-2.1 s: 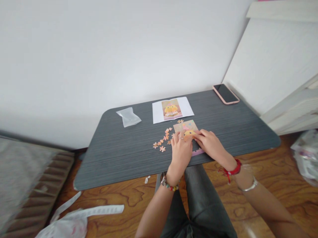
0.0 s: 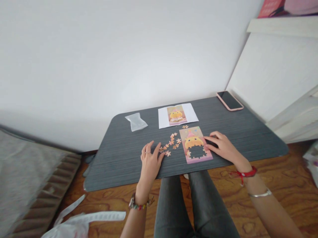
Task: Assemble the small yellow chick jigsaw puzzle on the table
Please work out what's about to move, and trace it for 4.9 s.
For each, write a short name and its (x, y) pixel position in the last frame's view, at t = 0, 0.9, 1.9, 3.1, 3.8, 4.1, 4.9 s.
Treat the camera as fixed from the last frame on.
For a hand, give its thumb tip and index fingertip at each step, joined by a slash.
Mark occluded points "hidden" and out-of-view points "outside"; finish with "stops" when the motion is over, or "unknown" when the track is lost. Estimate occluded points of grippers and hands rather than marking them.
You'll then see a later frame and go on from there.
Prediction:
left hand: (162, 152)/(161, 145) (161, 152)/(160, 147) (163, 148)/(165, 148) (159, 149)/(162, 146) (158, 156)/(160, 151) stops
right hand: (207, 146)/(203, 140) (210, 142)/(207, 139) (214, 142)/(210, 141) (215, 142)/(210, 143) (207, 134)/(204, 137) (200, 127)/(198, 129) (200, 129)/(199, 132)

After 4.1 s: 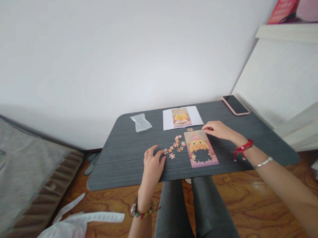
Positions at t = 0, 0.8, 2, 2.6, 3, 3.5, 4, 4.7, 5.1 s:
orange-pink jigsaw piece: (177, 138) (177, 138) hidden (175, 140) (188, 145) (206, 151) stops
left hand: (162, 156)/(165, 152) (162, 155)/(164, 152) (174, 140)/(175, 141) (174, 141)/(173, 141) (200, 151)/(199, 149) (205, 153)/(205, 149) stops
right hand: (205, 130)/(203, 132) (205, 133)/(204, 135) (208, 140)/(205, 142) (208, 144)/(204, 146) (207, 153)/(203, 150) (210, 155)/(208, 155) (208, 152)/(206, 152) (209, 153)/(206, 153) (211, 155)/(207, 154)

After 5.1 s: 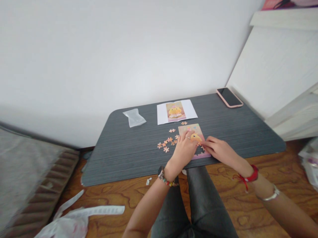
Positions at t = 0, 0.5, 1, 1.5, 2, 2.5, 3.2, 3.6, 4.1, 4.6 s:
peach jigsaw piece: (165, 143) (165, 143) (165, 143) (165, 143) (165, 143) (166, 142) (166, 142) (190, 143) (192, 143) (188, 145)
left hand: (197, 144)/(198, 142) (196, 147)/(199, 144) (167, 149)/(170, 146) (158, 150)/(161, 147) (158, 147)/(161, 145) (165, 143)/(164, 144) (166, 140)/(166, 142) (189, 143)/(188, 146) (192, 147)/(191, 149) (184, 145)/(186, 142)
right hand: (204, 147)/(201, 147) (206, 148)/(201, 147) (213, 142)/(208, 141) (209, 141)/(204, 140) (203, 154)/(198, 153) (210, 161)/(204, 161) (208, 161)/(202, 161) (191, 150)/(190, 148) (197, 148)/(195, 144) (193, 146)/(191, 145)

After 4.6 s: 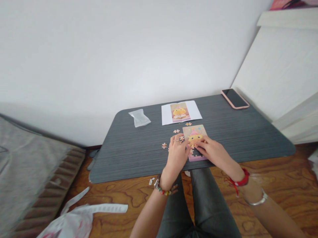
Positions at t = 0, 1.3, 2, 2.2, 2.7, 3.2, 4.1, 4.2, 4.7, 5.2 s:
peach and yellow jigsaw piece: (174, 140) (174, 140) (174, 140) (174, 140) (174, 140) (175, 139) (194, 140) (196, 141) (198, 144) (199, 144)
left hand: (188, 146)/(190, 142) (190, 151)/(194, 148) (165, 150)/(167, 146) (166, 150)/(168, 146) (168, 146)/(170, 142) (173, 141)/(174, 139) (191, 140)/(191, 142) (193, 141)/(194, 144) (195, 145)/(196, 138) (196, 145)/(198, 143)
right hand: (198, 147)/(196, 146) (199, 149)/(194, 148) (221, 146)/(216, 145) (220, 146)/(216, 146) (220, 146)/(215, 145) (220, 146)/(215, 145) (198, 144)/(196, 140) (199, 143)/(197, 141) (203, 146)/(198, 143) (202, 146)/(198, 143)

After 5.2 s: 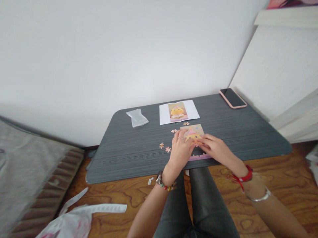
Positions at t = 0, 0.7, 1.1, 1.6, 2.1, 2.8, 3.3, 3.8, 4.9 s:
left hand: (194, 145)/(195, 143) (193, 146)/(194, 145) (194, 147)/(196, 146) (192, 149)/(196, 145) (164, 157)/(168, 152) (159, 150)/(161, 146) (170, 135)/(171, 132) (172, 133)/(173, 130) (161, 147)/(163, 141)
right hand: (199, 146)/(196, 143) (201, 148)/(197, 147) (201, 149)/(197, 147) (203, 152)/(198, 148) (210, 159)/(203, 155) (198, 163)/(193, 161) (214, 164)/(208, 161) (215, 162)/(210, 159) (212, 161)/(206, 158)

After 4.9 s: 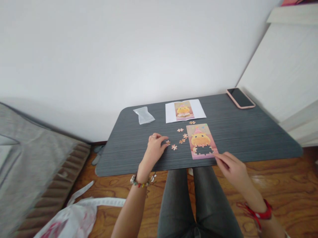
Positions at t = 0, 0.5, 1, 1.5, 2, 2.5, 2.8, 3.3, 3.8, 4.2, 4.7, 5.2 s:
pale pink jigsaw piece: (174, 147) (174, 147) (176, 147) (183, 139) (195, 145) (200, 147) (198, 149) (197, 148) (198, 148) (198, 149) (198, 150) hidden
left hand: (166, 144)/(168, 139) (171, 148)/(173, 145) (172, 148)/(173, 147) (180, 141)/(180, 140) (189, 144)/(192, 144) (197, 148)/(196, 147) (195, 150)/(197, 148) (196, 148)/(197, 148) (195, 151)/(197, 149) (195, 152)/(199, 148) stops
right hand: (218, 160)/(212, 157) (215, 158)/(208, 155) (203, 156)/(197, 154) (186, 138)/(185, 143) (196, 148)/(194, 151) (202, 149)/(200, 152) (203, 150)/(199, 148) (202, 149)/(199, 148) (202, 150)/(198, 149) (205, 151)/(199, 149) stops

